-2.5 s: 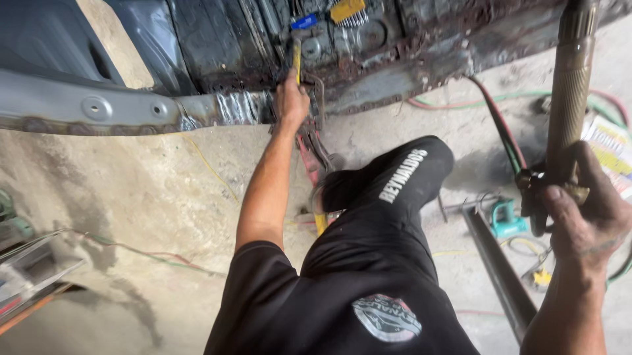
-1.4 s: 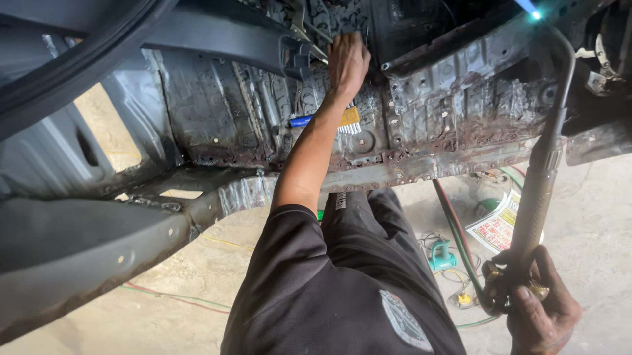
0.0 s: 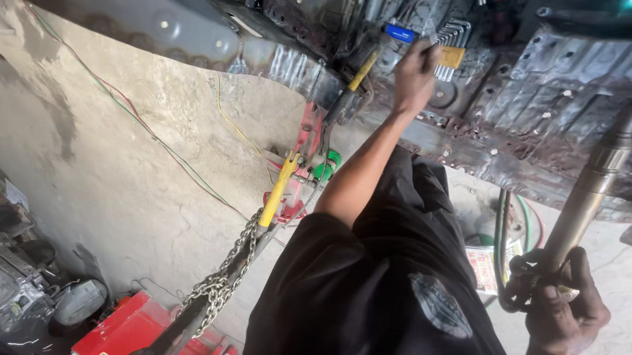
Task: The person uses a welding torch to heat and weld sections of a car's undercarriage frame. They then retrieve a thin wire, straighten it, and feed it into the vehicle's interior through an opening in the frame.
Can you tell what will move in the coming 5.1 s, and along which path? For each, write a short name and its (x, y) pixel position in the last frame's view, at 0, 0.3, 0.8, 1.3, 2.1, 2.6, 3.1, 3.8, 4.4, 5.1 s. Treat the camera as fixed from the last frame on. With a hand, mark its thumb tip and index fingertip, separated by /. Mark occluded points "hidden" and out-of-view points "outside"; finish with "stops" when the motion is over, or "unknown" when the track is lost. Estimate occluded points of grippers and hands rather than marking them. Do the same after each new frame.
brass welding torch: (598, 173) (531, 157) (508, 155) (472, 156) (466, 150) (468, 148) (484, 147) (458, 146) (382, 170) (374, 171)
thin metal filler wire: hidden hidden hidden hidden hidden (337, 102) (355, 34) (332, 80) (315, 129) (318, 135)
left hand: (439, 39)/(436, 39) (361, 36)/(362, 37) unknown
right hand: (548, 287)/(548, 264) (509, 273)/(527, 239) (477, 275)/(491, 242) (463, 274)/(482, 234) (482, 263)/(483, 220) (480, 261)/(482, 218) (476, 270)/(493, 233) (472, 245)/(479, 213) (400, 243)/(408, 214) (392, 242)/(397, 218)

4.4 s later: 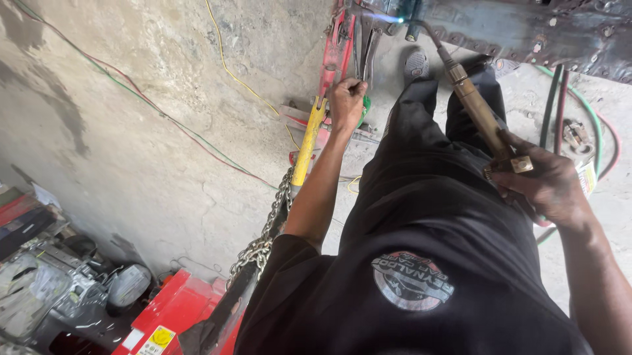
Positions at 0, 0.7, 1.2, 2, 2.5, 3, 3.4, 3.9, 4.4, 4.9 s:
brass welding torch: (464, 87) (449, 92) (456, 86) (441, 81) (439, 80) (439, 79) (439, 79) (440, 78) (447, 80) (462, 78)
thin metal filler wire: (355, 57) (359, 66) (365, 62) (365, 62) (364, 62) (365, 62) (365, 62) (365, 62) (367, 61) (342, 56)
right hand: (500, 177)/(505, 139) (484, 178)/(486, 148) (497, 173)/(499, 133) (498, 147)/(487, 133) (497, 147)/(489, 131) (497, 145)/(489, 127) (497, 146)/(488, 127) (497, 146)/(489, 127) (508, 151)/(500, 126) (529, 171)/(521, 130)

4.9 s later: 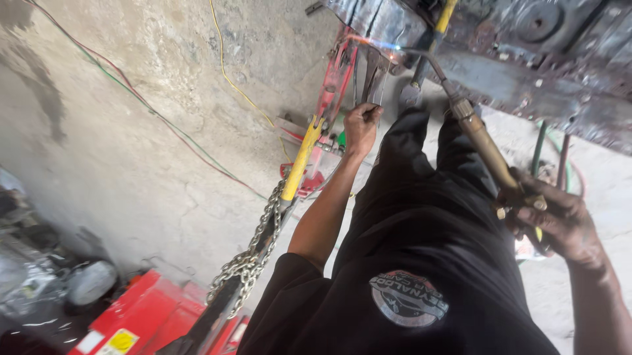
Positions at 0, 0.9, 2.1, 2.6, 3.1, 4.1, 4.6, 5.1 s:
brass welding torch: (469, 120) (483, 149) (381, 193) (298, 152) (255, 136) (253, 170) (328, 188) (552, 135)
left hand: (382, 107)/(380, 107) (415, 19)/(416, 17) (392, 199)/(390, 193) (363, 179)/(362, 175) (357, 169)/(359, 167) (360, 172)/(359, 169) (378, 181)/(377, 177) (397, 168)/(397, 164)
right hand: (525, 213)/(520, 174) (531, 273)/(532, 221) (434, 247)/(421, 208) (323, 194)/(330, 164) (264, 176)/(278, 153) (282, 218)/(284, 190) (406, 261)/(388, 213) (568, 265)/(575, 200)

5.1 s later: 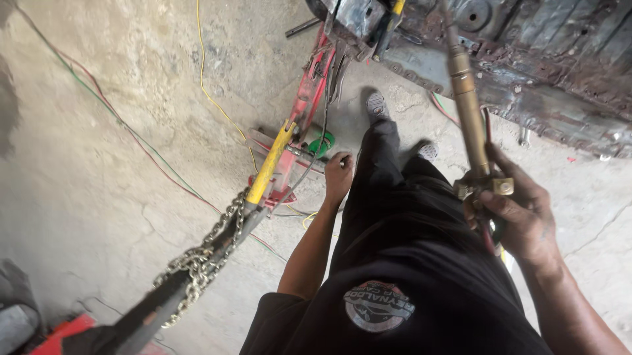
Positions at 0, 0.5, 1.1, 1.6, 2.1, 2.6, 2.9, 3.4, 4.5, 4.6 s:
brass welding torch: (462, 81) outside outside outside outside outside outside outside outside outside
left hand: (352, 154)/(352, 151) (324, 110)/(323, 109) (327, 153)/(328, 157) (321, 144)/(322, 150) (325, 145)/(326, 150) stops
right hand: (484, 194)/(489, 145) (436, 87)/(453, 56) (360, 13)/outside (356, 21)/outside (354, 16)/outside (356, 20)/outside (359, 19)/outside (359, 19)/outside (366, 33)/(361, 11) (363, 28)/(358, 5)

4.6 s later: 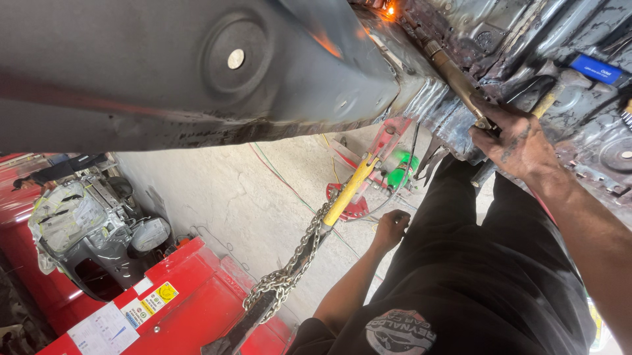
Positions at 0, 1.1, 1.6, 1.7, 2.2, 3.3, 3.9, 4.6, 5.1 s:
brass welding torch: (441, 59) (435, 53) (436, 50) (437, 48) (433, 47) (438, 47) (432, 51) (533, 113) (572, 203)
left hand: (409, 215)/(410, 216) (410, 215)/(411, 216) (410, 215)/(411, 215) (408, 215)/(410, 215) (407, 213)/(408, 213) (407, 212)/(408, 212) (408, 210)/(410, 211) (412, 208)/(415, 206) (411, 190)/(413, 188)
right hand: (478, 132)/(479, 102) (474, 118)/(468, 97) (480, 110)/(475, 97) (486, 105)/(478, 89) (492, 100)/(476, 95) (477, 118)/(477, 92) (481, 105)/(472, 94) (534, 219)/(559, 170) (520, 293)/(563, 259)

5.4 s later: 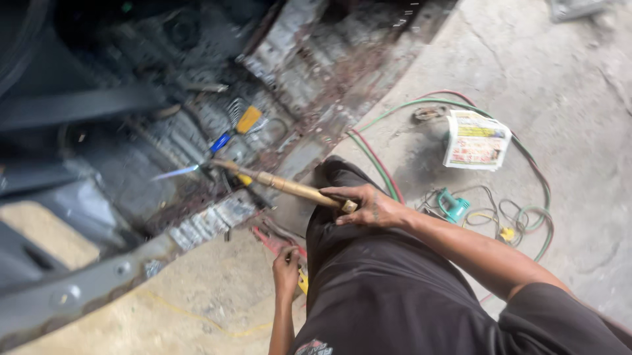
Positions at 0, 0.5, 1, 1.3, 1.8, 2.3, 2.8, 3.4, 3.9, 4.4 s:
brass welding torch: (269, 179) (309, 158) (335, 146) (338, 145) (270, 161) (247, 153) (303, 142) hidden hidden hidden
left hand: (297, 250)/(298, 247) (358, 201)/(364, 211) (386, 184)/(385, 186) (365, 179)/(365, 182) (303, 159)/(306, 158) (284, 142)/(284, 144) (352, 140)/(337, 132) outside outside outside
right hand: (338, 224)/(322, 190) (380, 204)/(359, 172) (401, 185)/(386, 173) (394, 181)/(382, 172) (424, 170)/(415, 145) (466, 221)/(469, 209) (531, 189)/(530, 182) (613, 112)/(596, 117) outside outside

